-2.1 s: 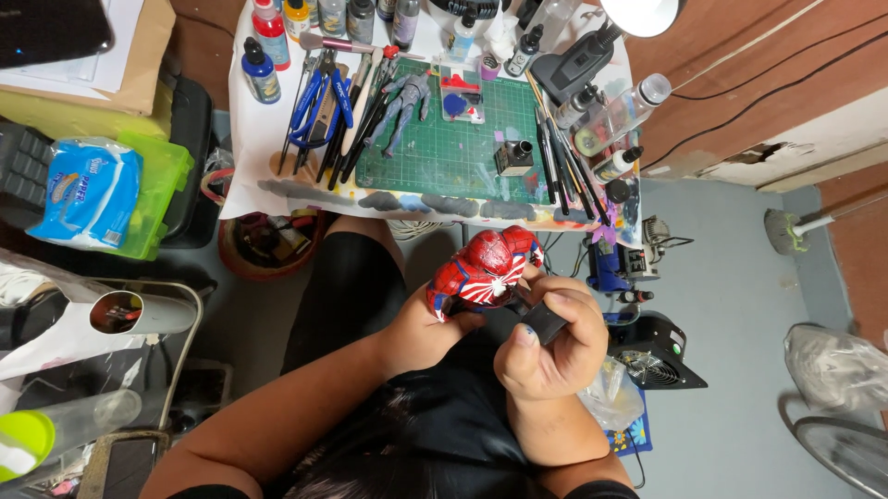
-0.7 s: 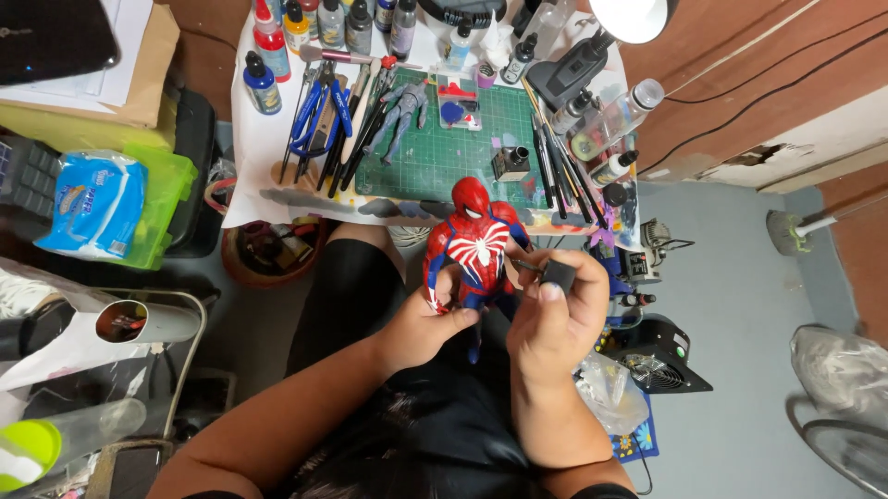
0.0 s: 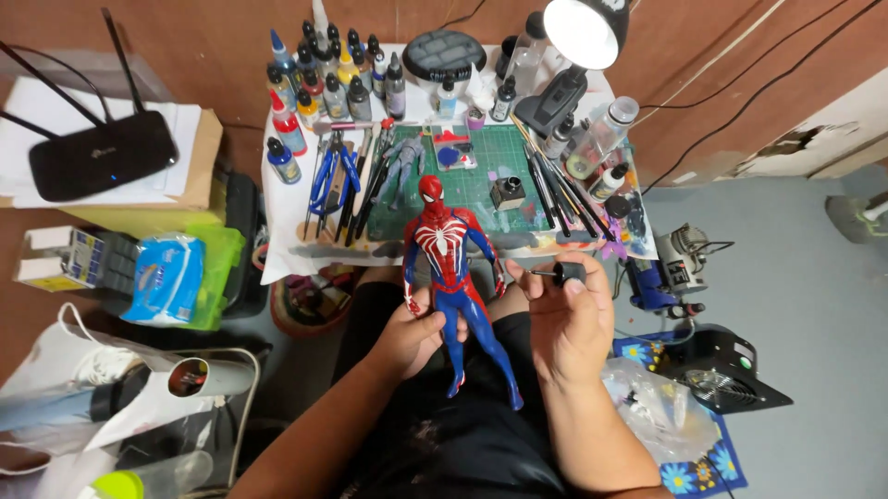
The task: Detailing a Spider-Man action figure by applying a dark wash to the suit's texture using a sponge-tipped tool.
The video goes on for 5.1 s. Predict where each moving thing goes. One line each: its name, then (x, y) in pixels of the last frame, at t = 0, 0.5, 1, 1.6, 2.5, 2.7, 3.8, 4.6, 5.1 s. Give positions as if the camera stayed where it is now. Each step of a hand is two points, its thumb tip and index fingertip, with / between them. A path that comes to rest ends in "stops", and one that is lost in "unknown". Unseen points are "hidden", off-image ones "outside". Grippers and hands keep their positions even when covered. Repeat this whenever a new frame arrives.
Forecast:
red and blue Spider-Man figure: (450, 274) (444, 259) (445, 249) (445, 257) (449, 276) (448, 276) (451, 283) (479, 311) (484, 314)
black square cap with applicator: (568, 274) (595, 268) (593, 259) (531, 172) (517, 175) (523, 171) (587, 172) (574, 322) (549, 330)
left hand: (446, 316)/(456, 296) (432, 300)/(447, 281) (429, 290)/(445, 278) (425, 296)/(440, 283) (438, 301)/(447, 264) (437, 303)/(447, 263) (440, 310)/(450, 272) (462, 330)/(479, 300) (464, 339)/(479, 313)
right hand: (568, 282)/(564, 260) (595, 277)/(590, 258) (592, 267)/(585, 251) (525, 177)/(524, 167) (509, 185)/(511, 167) (513, 181)/(517, 163) (576, 182)/(574, 161) (562, 331)/(578, 297) (527, 336)/(550, 308)

